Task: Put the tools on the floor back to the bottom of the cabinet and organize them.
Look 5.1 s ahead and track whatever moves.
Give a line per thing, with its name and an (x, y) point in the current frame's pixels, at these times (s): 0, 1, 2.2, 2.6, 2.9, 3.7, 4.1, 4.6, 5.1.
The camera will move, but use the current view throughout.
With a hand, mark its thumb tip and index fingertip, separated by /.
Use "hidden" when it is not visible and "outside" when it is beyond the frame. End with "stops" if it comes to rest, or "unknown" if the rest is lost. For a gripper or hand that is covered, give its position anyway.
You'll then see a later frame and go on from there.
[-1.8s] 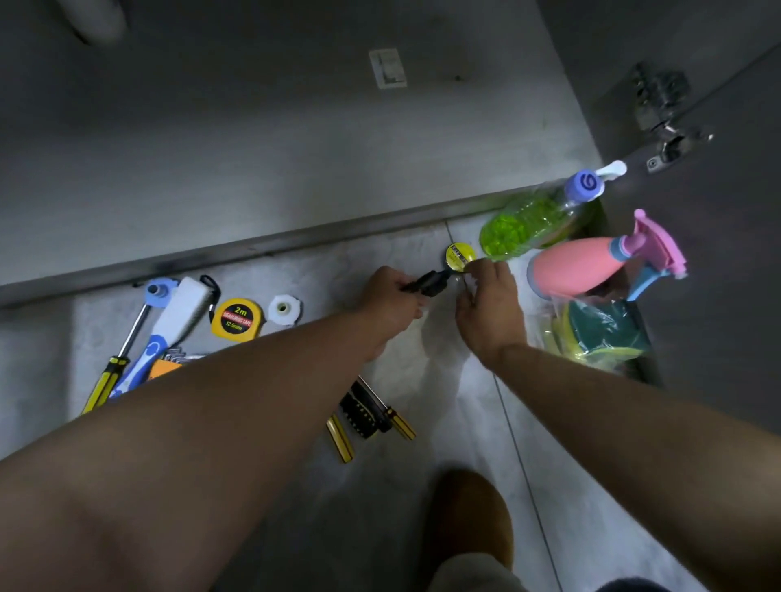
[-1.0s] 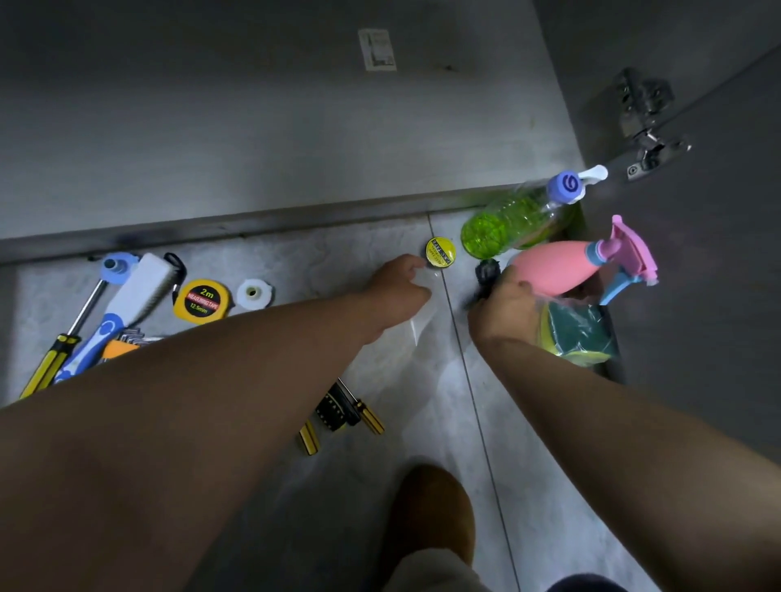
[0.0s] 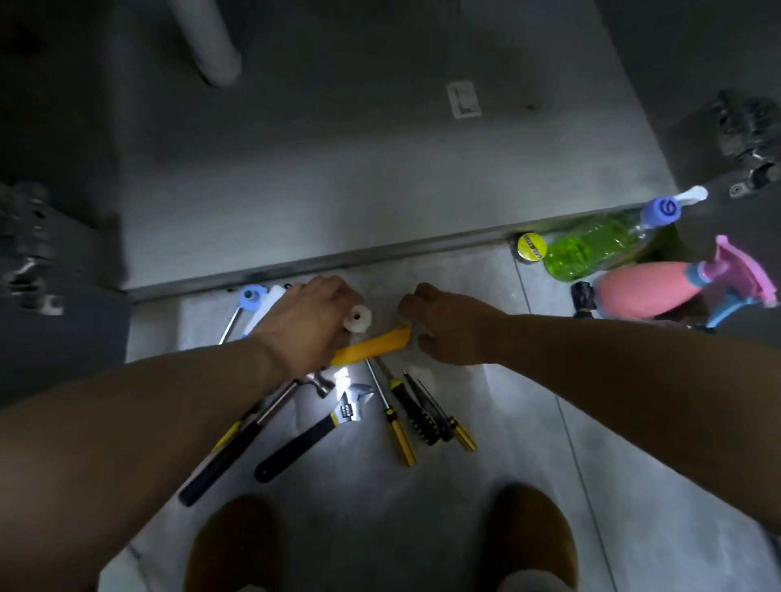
white plastic fitting: (358, 319) (415, 291) (494, 263) stops
blue plastic fitting: (251, 297) (249, 301) (424, 315) (491, 303) (499, 297) stops
white and blue scrub brush: (265, 309) (265, 309) (265, 309) (265, 309) (265, 309) (267, 313) (297, 322) (468, 324) (554, 328)
left hand: (351, 332)/(362, 299) (246, 307)/(257, 298) (422, 314)/(416, 309) (402, 327)/(417, 320) (360, 335)/(373, 318) (275, 341)/(256, 301) (310, 335)/(309, 311) (446, 315)/(449, 310) (396, 346)/(409, 337)
right hand: (422, 336)/(406, 300) (416, 295)/(424, 289) (414, 327)/(423, 311) (493, 302)/(499, 296) (511, 297)/(509, 293) (387, 353)/(367, 327) (361, 343)/(359, 317) (466, 358)/(481, 370) (555, 351)/(566, 355)

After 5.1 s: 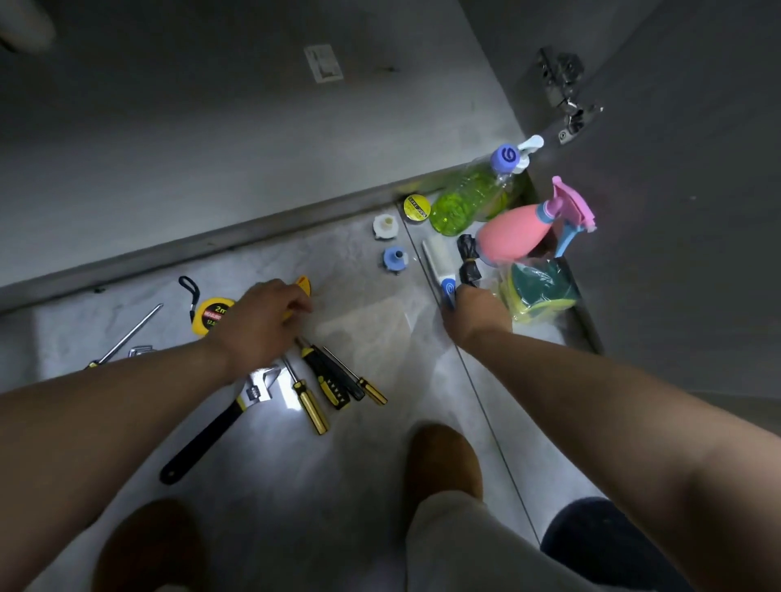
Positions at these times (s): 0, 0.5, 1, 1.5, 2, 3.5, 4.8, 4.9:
white and blue scrub brush: (445, 280) (418, 276) stops
claw hammer: (156, 431) (156, 431) (156, 431) (162, 434) (240, 394) (77, 382) (62, 399) (62, 399)
adjustable wrench: (220, 426) (220, 426) (220, 426) (220, 426) (248, 419) (241, 433) (139, 367) (135, 365)
yellow-handled pliers: (125, 423) (125, 423) (125, 423) (139, 420) (225, 379) (200, 373) stops
long yellow striped screwdriver: (116, 348) (116, 348) (77, 367) (108, 371) (182, 338) (92, 352) stops
long yellow striped screwdriver: (299, 386) (299, 386) (299, 386) (299, 386) (290, 387) (124, 435) stops
black-handled screwdriver with yellow dots: (321, 369) (321, 369) (321, 369) (321, 369) (300, 389) (124, 430) stops
slim black tester screwdriver: (343, 376) (343, 376) (343, 376) (343, 376) (325, 387) (247, 404) stops
orange-yellow utility knife: (300, 290) (300, 290) (231, 322) (303, 293) (314, 273) stops
yellow tape measure: (215, 316) (225, 324) (259, 287) stops
hex key set in orange holder: (140, 365) (140, 365) (140, 365) (154, 368) (226, 335) (219, 332) stops
left hand: (295, 318)/(308, 308) (222, 352)/(232, 306) (127, 433)/(93, 371) (164, 437)/(140, 365) (241, 369)/(213, 335) (86, 383)/(83, 393) (148, 333)/(177, 348) (145, 345)/(170, 343)
right hand: (448, 300)/(459, 303) (379, 319)/(385, 316) (286, 348)/(260, 313) (330, 317)/(318, 278) (295, 345)/(282, 310) (268, 392)/(242, 373) (152, 327)/(164, 314) (146, 316)/(156, 300)

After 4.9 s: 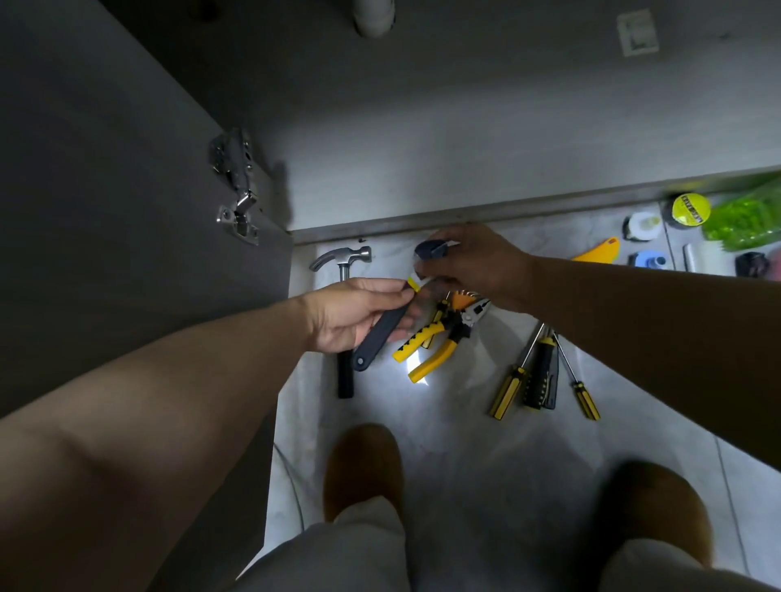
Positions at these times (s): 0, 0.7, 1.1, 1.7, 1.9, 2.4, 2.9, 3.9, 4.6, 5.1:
claw hammer: (344, 322) (344, 322) (341, 318) (326, 304) (324, 284) (335, 297) stops
adjustable wrench: (398, 310) (380, 338) (380, 337) (377, 328) (369, 319) (362, 313) (360, 307) (357, 310) (368, 297) (368, 297)
yellow-handled pliers: (445, 332) (424, 360) (444, 322) (444, 322) (444, 322) (441, 345) (475, 322) (399, 320) (405, 316) (405, 313)
long yellow striped screwdriver: (441, 310) (441, 310) (441, 310) (441, 310) (441, 310) (441, 310) (435, 299) (446, 286) stops
hex key set in orange holder: (464, 299) (464, 299) (464, 299) (464, 299) (464, 299) (464, 299) (464, 299) (464, 299) (465, 304) (489, 312)
left hand: (413, 296)/(425, 299) (369, 317)/(359, 319) (352, 324)/(340, 317) (336, 305)/(325, 295) (366, 313)/(354, 306) (353, 315)/(347, 305) (428, 336)/(443, 308) (360, 314)/(352, 307) (435, 350)/(422, 295) (427, 341)/(416, 298)
right hand: (418, 272)/(423, 259) (420, 331)/(415, 321) (382, 364)/(374, 337) (389, 386)/(374, 329) (388, 364)/(380, 321) (443, 346)/(467, 300) (481, 316)/(495, 322) (405, 314)/(421, 301) (480, 347)/(456, 300) (498, 337)/(474, 302)

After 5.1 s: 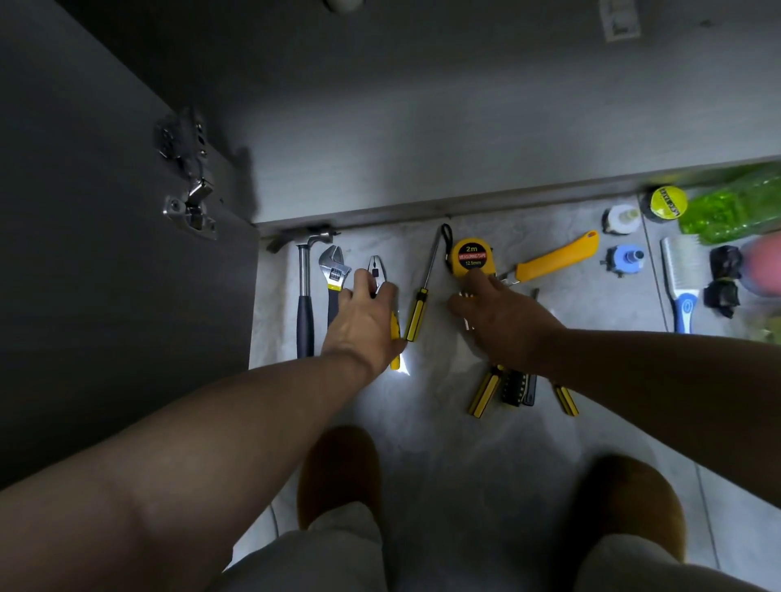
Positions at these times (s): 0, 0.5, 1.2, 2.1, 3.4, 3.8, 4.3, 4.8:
yellow-handled pliers: (381, 310) (376, 290) stops
long yellow striped screwdriver: (423, 289) (423, 289) (444, 294) (426, 291) stops
long yellow striped screwdriver: (492, 381) (492, 381) (492, 381) (500, 369) (440, 300) (444, 296) (442, 291) (449, 290)
black-handled screwdriver with yellow dots: (515, 383) (515, 383) (515, 383) (515, 383) (515, 383) (515, 383) (515, 383) (560, 358)
small yellow striped screwdriver: (563, 395) (563, 395) (563, 395) (563, 395) (563, 395) (563, 395) (563, 395) (596, 404)
slim black tester screwdriver: (531, 388) (531, 388) (531, 388) (531, 388) (531, 388) (531, 388) (531, 388) (562, 388)
orange-yellow utility knife: (552, 260) (552, 260) (560, 257) (588, 265) stops
hex key set in orange holder: (469, 308) (470, 305) (508, 311) (515, 305) (515, 305) (515, 305) (509, 311) (519, 309)
left hand: (404, 338)/(393, 294) (400, 317)/(389, 270) (448, 345)/(449, 310) (435, 340)/(431, 305) (433, 340)/(432, 297) (429, 343)/(430, 303) (460, 350)/(463, 309) (538, 393)/(535, 353)
right hand: (478, 333)/(453, 297) (475, 335)/(456, 294) (510, 325)/(499, 278) (504, 371)/(481, 338) (451, 348)/(438, 291) (448, 354)/(441, 294) (515, 335)/(509, 298) (546, 385)/(557, 383)

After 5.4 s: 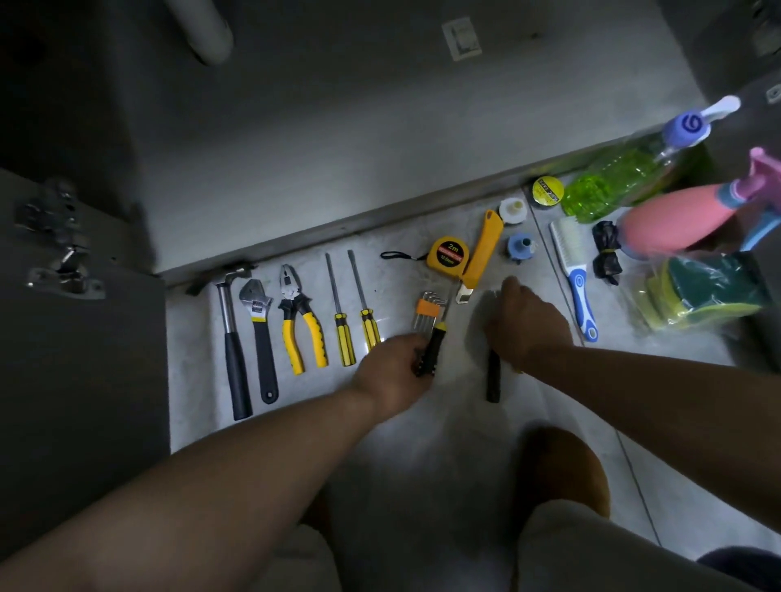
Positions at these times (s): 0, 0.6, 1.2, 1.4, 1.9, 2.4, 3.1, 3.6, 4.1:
black-handled screwdriver with yellow dots: (436, 338) (385, 302) (379, 298) (377, 297) (384, 298) stops
small yellow striped screwdriver: (471, 369) (466, 338) (466, 338) (466, 338) (493, 334) (506, 321) (431, 304) (424, 306) (417, 278)
slim black tester screwdriver: (493, 372) (492, 364) (492, 364) (492, 364) (492, 364) (492, 364) (477, 351) (475, 328) (478, 273)
yellow tape measure: (449, 255) (449, 255) (452, 236) (451, 232) stops
hex key set in orange holder: (428, 310) (443, 317) (443, 316) (443, 316) (450, 319) (489, 327) hidden hidden (504, 327)
left hand: (434, 374)/(437, 356) (411, 330)/(390, 324) (402, 326)/(386, 313) (401, 325)/(385, 309) (434, 337)/(453, 296) (496, 365)/(499, 333) (442, 320)/(430, 330) (438, 326)/(420, 323) (429, 288)/(436, 313)
right hand: (490, 321)/(505, 303) (448, 328)/(434, 293) (445, 249)/(465, 214) (449, 228)/(477, 208) (497, 337)/(522, 339) (508, 339)/(524, 345) (472, 352)/(479, 322) (462, 324)/(478, 317) (488, 274)/(497, 273)

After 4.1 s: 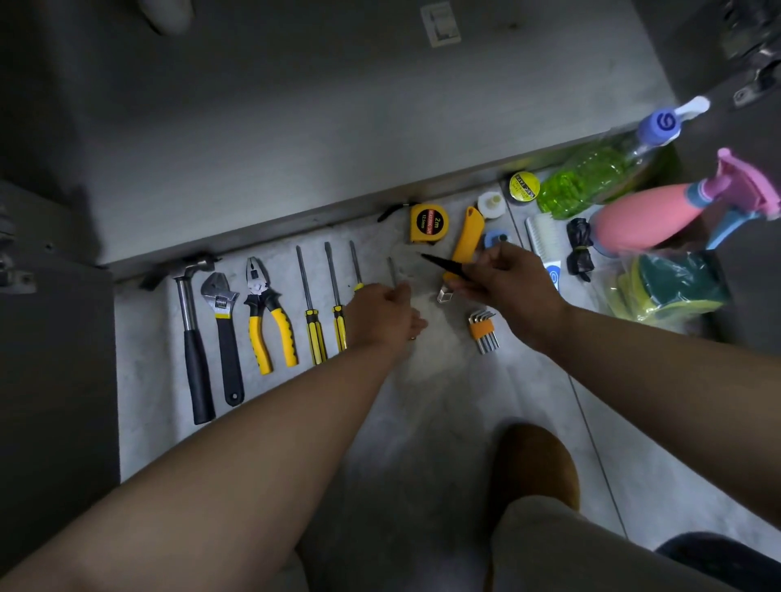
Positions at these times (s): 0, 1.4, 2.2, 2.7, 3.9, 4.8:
small yellow striped screwdriver: (394, 273) (402, 303) (372, 302) (371, 286) stops
slim black tester screwdriver: (456, 269) (342, 260) (337, 265) (352, 275) (448, 291) (450, 298)
orange-yellow utility knife: (464, 249) (430, 274) (434, 276) (415, 291) (411, 301) (413, 320)
hex key set in orange holder: (482, 328) (482, 328) (482, 328) hidden hidden (481, 287)
left hand: (406, 284)/(413, 310) (342, 267)/(350, 280) (339, 277)/(337, 287) (355, 285)/(350, 297) (426, 339)/(427, 300) (420, 268)/(451, 225)
right hand: (466, 270)/(476, 269) (430, 287)/(441, 262) (393, 312)/(408, 311) (410, 313)/(428, 287) (444, 312)/(460, 310) (469, 298)/(497, 288)

